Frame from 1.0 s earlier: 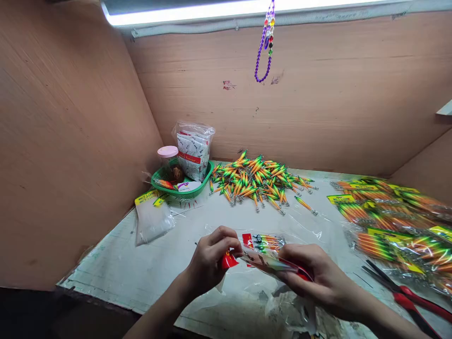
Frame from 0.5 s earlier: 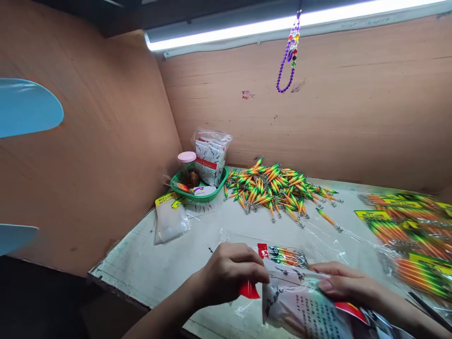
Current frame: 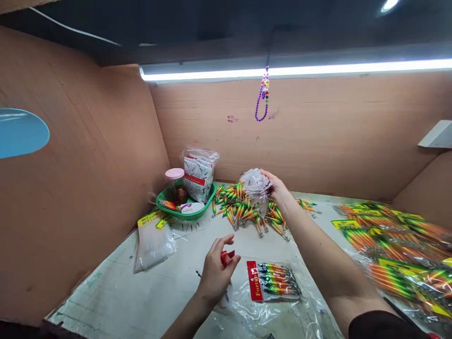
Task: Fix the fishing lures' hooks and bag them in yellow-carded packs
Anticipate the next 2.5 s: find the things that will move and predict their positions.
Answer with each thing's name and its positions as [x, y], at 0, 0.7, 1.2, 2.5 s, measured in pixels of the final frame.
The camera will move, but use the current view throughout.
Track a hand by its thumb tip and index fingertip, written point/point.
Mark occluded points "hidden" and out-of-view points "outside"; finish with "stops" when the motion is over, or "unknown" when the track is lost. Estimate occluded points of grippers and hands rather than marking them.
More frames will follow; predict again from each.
bunch of empty red-topped plastic packets: [256, 187] [337, 256] [337, 303] [326, 295]
red-carded pack of lures: [273, 281] [277, 276] [276, 281] [268, 323]
small red card piece: [227, 257] [256, 291] [249, 303] outside
left hand: [240, 247]/[235, 227] [261, 290]/[255, 262] [248, 286]/[250, 295] [249, 336]/outside
right hand: [258, 166]/[253, 167] [335, 253]/[324, 231] [321, 280]/[312, 275] [292, 327]/outside

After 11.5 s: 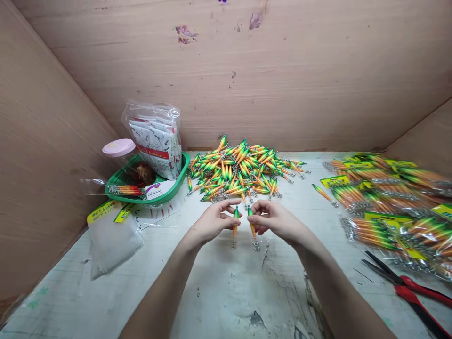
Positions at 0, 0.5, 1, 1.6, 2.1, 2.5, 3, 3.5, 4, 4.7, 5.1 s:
green and orange squid lure: [236, 224] [236, 226] [227, 226] stops
green and orange squid lure: [251, 223] [241, 226] stops
green and orange squid lure: hidden hidden hidden hidden hidden hidden [218, 176] [223, 191] [218, 201] [216, 215] [219, 227]
green and orange squid lure: hidden hidden hidden hidden hidden hidden [247, 175] [247, 175] [256, 175] [269, 204] [284, 228]
left hand: [242, 224]/[243, 205] [234, 216]/[232, 207] [245, 188]/[243, 185] [235, 186]/[239, 183] [243, 181]/[241, 177] [241, 168]/[239, 168] [217, 170]/[215, 165] [219, 187]/[220, 173] [219, 195]/[219, 185] [223, 210]/[220, 202] [224, 223]/[222, 214]
right hand: [241, 219]/[251, 218] [236, 216]/[238, 217] [239, 188]/[241, 183] [240, 186]/[240, 181] unknown

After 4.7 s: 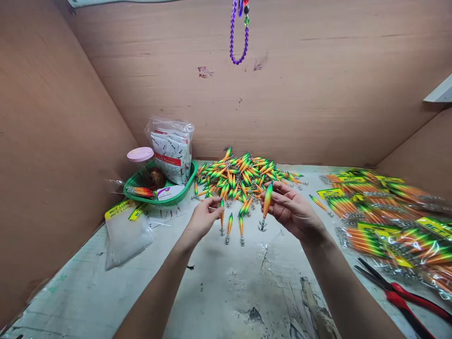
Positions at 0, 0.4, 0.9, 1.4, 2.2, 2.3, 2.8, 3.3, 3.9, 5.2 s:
green and orange squid lure: [222, 215] [223, 228] [223, 228] [223, 228] [223, 228] [223, 228] [223, 228] [223, 228] [223, 228] hidden
green and orange squid lure: [267, 202] [279, 223] [240, 270] [238, 276] [236, 287] [234, 283] [237, 293] [232, 288] [234, 288] [223, 214]
red and black pliers: [395, 294] [395, 294] [395, 294] [352, 301] [277, 310] [277, 310] [280, 314] [278, 311] [281, 310] [252, 312]
left hand: [228, 211]/[225, 204] [228, 223]/[226, 215] [242, 268]/[251, 273] [241, 280]/[246, 280] [239, 291]/[245, 284] [237, 290]/[242, 282] [241, 299]/[248, 288] [231, 298]/[237, 279] [233, 301]/[241, 280] [231, 210]/[234, 210]
right hand: [273, 194]/[270, 185] [289, 218]/[287, 213] [353, 289]/[365, 287] [347, 312]/[345, 308] [275, 321]/[279, 331] [276, 321]/[280, 333] [277, 323]/[282, 335] [278, 323]/[282, 334] [282, 318]/[283, 329] [250, 319]/[255, 315]

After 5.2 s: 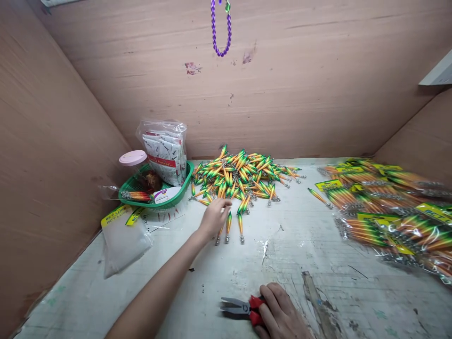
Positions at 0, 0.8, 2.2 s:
green and orange squid lure: hidden [229, 193] [244, 217]
left hand: [228, 208]/[232, 208] [236, 193]/[234, 193] [246, 212]/[238, 183]
right hand: [253, 317]/[258, 313] [248, 219]/[246, 219] [262, 205]/[260, 199]

